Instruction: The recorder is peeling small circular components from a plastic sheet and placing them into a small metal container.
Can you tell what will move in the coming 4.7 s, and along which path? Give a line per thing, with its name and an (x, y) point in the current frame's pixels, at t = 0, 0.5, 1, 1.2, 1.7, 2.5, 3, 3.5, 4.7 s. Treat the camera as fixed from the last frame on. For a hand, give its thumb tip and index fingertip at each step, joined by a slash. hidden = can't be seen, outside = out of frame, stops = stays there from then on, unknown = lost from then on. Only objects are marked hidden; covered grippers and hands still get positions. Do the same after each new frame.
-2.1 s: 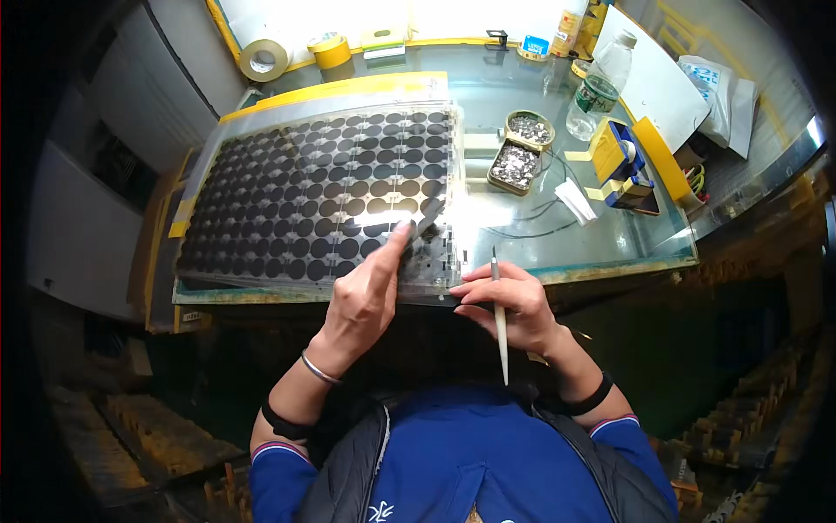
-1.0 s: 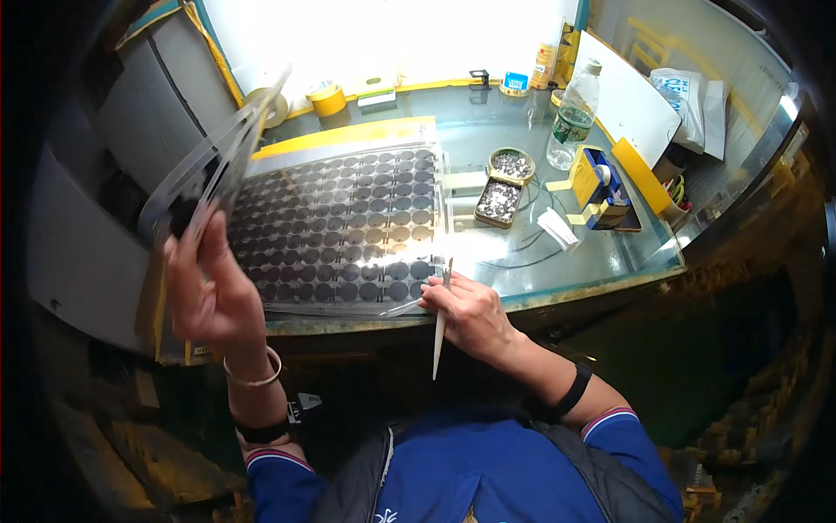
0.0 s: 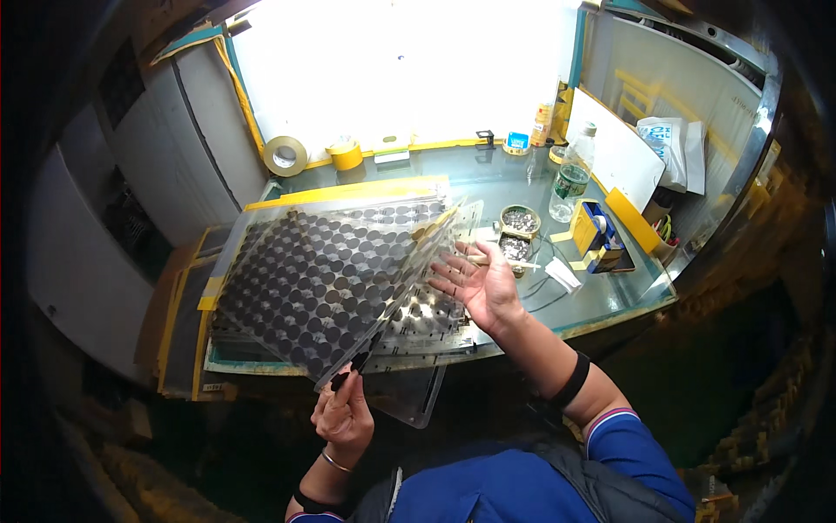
white-handled craft knife: (503, 261) (536, 200) (468, 349) (474, 354) (491, 354) (487, 325) (538, 349) (518, 365) (515, 370)
clear plastic sheet with black circles: (327, 285) (340, 307) (342, 302) (347, 295) (349, 277) (366, 259) (384, 275) (378, 268) (378, 268)
left hand: (354, 379)/(352, 368) (372, 427)/(374, 419) (372, 393)/(384, 401) (379, 393)/(387, 390) (356, 334)/(369, 324) (393, 317)/(404, 308) (446, 379)/(443, 352) (458, 373)/(454, 339) (462, 370)/(457, 342)
right hand: (478, 237)/(454, 245) (508, 174)/(495, 163) (442, 352)/(409, 349) (447, 363)/(420, 356) (457, 354)/(461, 328) (466, 303)/(471, 283) (506, 341)/(507, 330) (486, 362)/(484, 353) (484, 360)/(482, 354)

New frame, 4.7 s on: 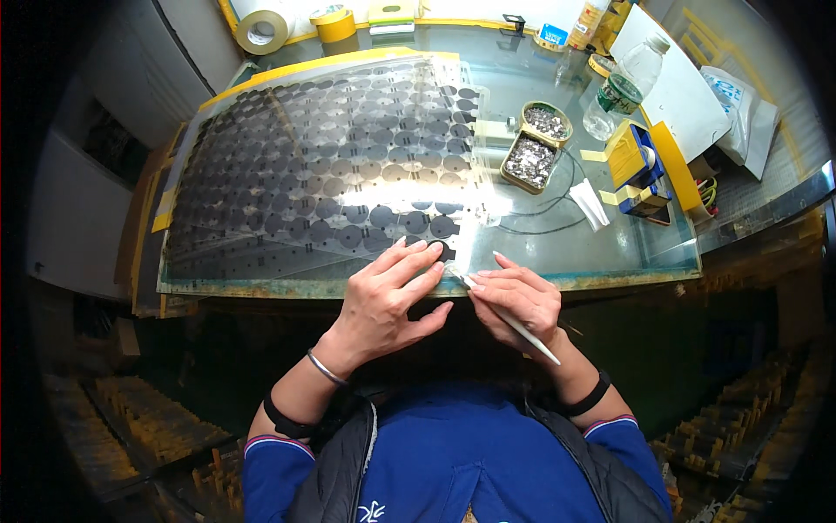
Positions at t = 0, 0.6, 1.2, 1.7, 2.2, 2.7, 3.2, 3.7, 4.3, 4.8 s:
white-handled craft knife: (509, 318) (512, 284) (488, 279) (526, 289) (533, 283) (526, 290) (525, 294) (557, 285) (627, 306) (659, 331)
small round metal component: (451, 267) hidden hidden (461, 254) (473, 255) (470, 258) (468, 265) (467, 263) (471, 263) hidden
left hand: (444, 303)/(442, 267) (445, 273)/(441, 260) (430, 234)/(423, 234) (451, 257)/(458, 256) (463, 266)/(468, 253) (464, 270)/(468, 254) (463, 270)/(469, 261) (445, 259)/(461, 262) (458, 259)/(464, 259) (515, 146)/(513, 152)
right hand: (474, 295)/(472, 290) (477, 243)/(475, 233) (466, 262)/(466, 256) (471, 264)/(480, 245) (478, 263)/(498, 247) (474, 268)/(497, 255) (473, 272)/(495, 264) (498, 262)/(519, 253) (601, 269)/(619, 272) (649, 299)/(656, 305)

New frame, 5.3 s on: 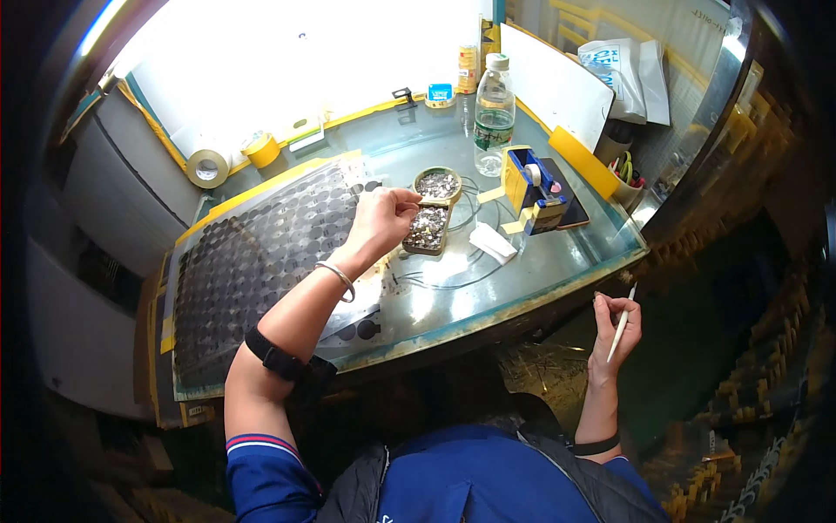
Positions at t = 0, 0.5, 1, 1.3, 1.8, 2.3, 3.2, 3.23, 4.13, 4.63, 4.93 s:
white-handled craft knife: (620, 326) (640, 310) (515, 349) (466, 349) (493, 331) (484, 338) (643, 308) (643, 307) (463, 357) (471, 350) (465, 361)
left hand: (412, 210)/(418, 198) (372, 340)/(370, 317) (396, 357)/(392, 335) (403, 358)/(397, 336) (427, 358)/(411, 339) (422, 347)/(423, 342) (371, 356)/(370, 352) (368, 355)/(368, 351) (401, 362)/(394, 332) (405, 360)/(397, 333) (411, 358)/(399, 336)
right hand: (602, 298)/(610, 303) (634, 283)/(640, 287) (483, 335)/(473, 308) (436, 342)/(430, 329) (454, 321)/(450, 305) (439, 339)/(442, 315) (631, 283)/(637, 281) (630, 283)/(636, 280) (434, 351)/(427, 341) (440, 342)/(434, 337) (439, 347)/(433, 342)

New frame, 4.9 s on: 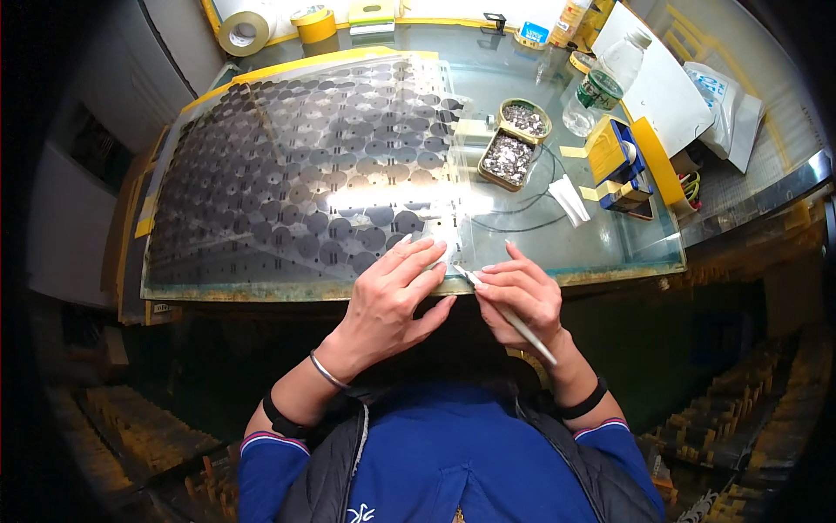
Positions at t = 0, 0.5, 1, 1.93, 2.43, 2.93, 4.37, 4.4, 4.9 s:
white-handled craft knife: (509, 318) (520, 291) (488, 272) (519, 282) (530, 286) (529, 292) (629, 314) (631, 316) (660, 335)
small round metal component: (453, 267) (456, 257) (458, 248) (468, 251) (480, 256) (479, 258) hidden hidden hidden
left hand: (447, 298)/(443, 270) (447, 285)/(438, 271) (448, 262)/(446, 255) (455, 253)/(457, 251) (462, 264)/(469, 246) (467, 266)/(470, 253) (499, 153)/(491, 152) (497, 152)/(491, 150) (486, 150)/(490, 145)
right hand: (482, 294)/(481, 288) (492, 258)/(500, 254) (462, 258)/(465, 250) (471, 261)/(487, 240) (477, 263)/(505, 250) (475, 270)/(501, 268) (613, 275)/(625, 288) (618, 281)/(629, 293) (663, 307)/(664, 320)

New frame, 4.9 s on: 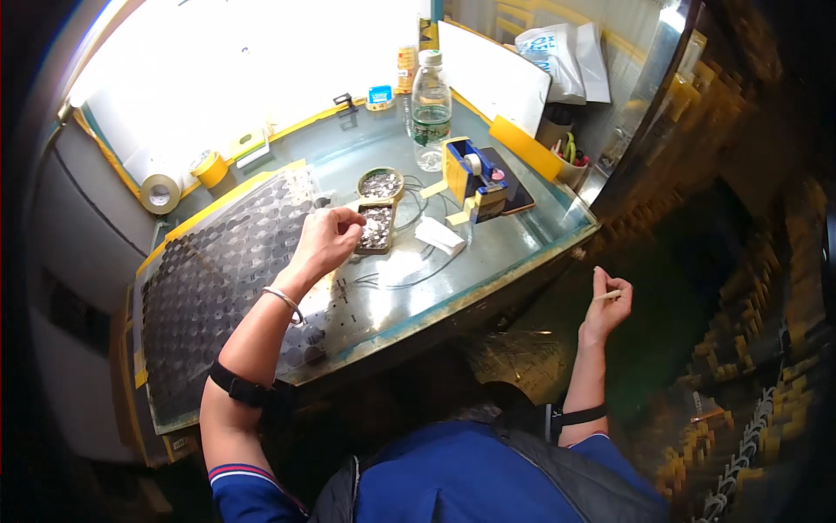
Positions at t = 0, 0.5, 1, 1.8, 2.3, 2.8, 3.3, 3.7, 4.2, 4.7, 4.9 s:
white-handled craft knife: (607, 295) (591, 273) (590, 278) (377, 234) (415, 282) (414, 327) (412, 352) (412, 354) (403, 361) (392, 336) (389, 342)
clear plastic sheet with black circles: (235, 281) (235, 281) (235, 281) (245, 336) (261, 275) (254, 290) stops
left hand: (354, 229)/(359, 223) (358, 230)/(367, 225) (367, 314)/(367, 263) (295, 437)/(292, 428) (244, 420)/(248, 409) (350, 380)/(325, 346) (361, 373)/(343, 344) (363, 372)/(350, 343) (361, 371)/(351, 345) (349, 340)/(343, 332) (351, 340)/(346, 332)
right hand: (597, 269)/(605, 280) (588, 254)/(593, 262) (580, 253)/(583, 249) (344, 233)/(353, 220) (369, 280)/(370, 246) (382, 318)/(375, 290) (385, 349)/(374, 340) (385, 349)/(377, 344) (378, 344)/(373, 339) (359, 329)/(350, 314) (358, 340)/(351, 317)

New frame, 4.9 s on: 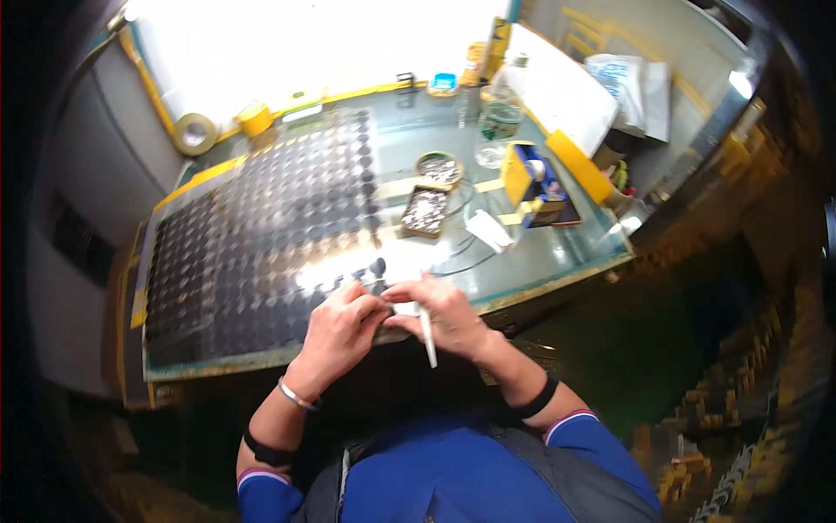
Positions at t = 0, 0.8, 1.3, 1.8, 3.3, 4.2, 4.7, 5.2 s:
white-handled craft knife: (426, 327) (455, 321) (457, 314) (454, 324) (468, 312) (571, 319) (634, 312) (547, 319)
left hand: (385, 318)/(381, 309) (379, 302)/(385, 300) (389, 309)/(388, 296) (392, 312)/(396, 301) (382, 305)/(394, 307) (405, 210)/(411, 203) (382, 316)/(388, 288) (391, 359)/(391, 335)
right hand: (393, 319)/(391, 294) (395, 308)/(403, 285) (402, 303)/(416, 284) (401, 312)/(414, 299) (411, 301)/(422, 294) (540, 288)/(554, 288) (626, 286)/(632, 291) (556, 312)/(538, 282)

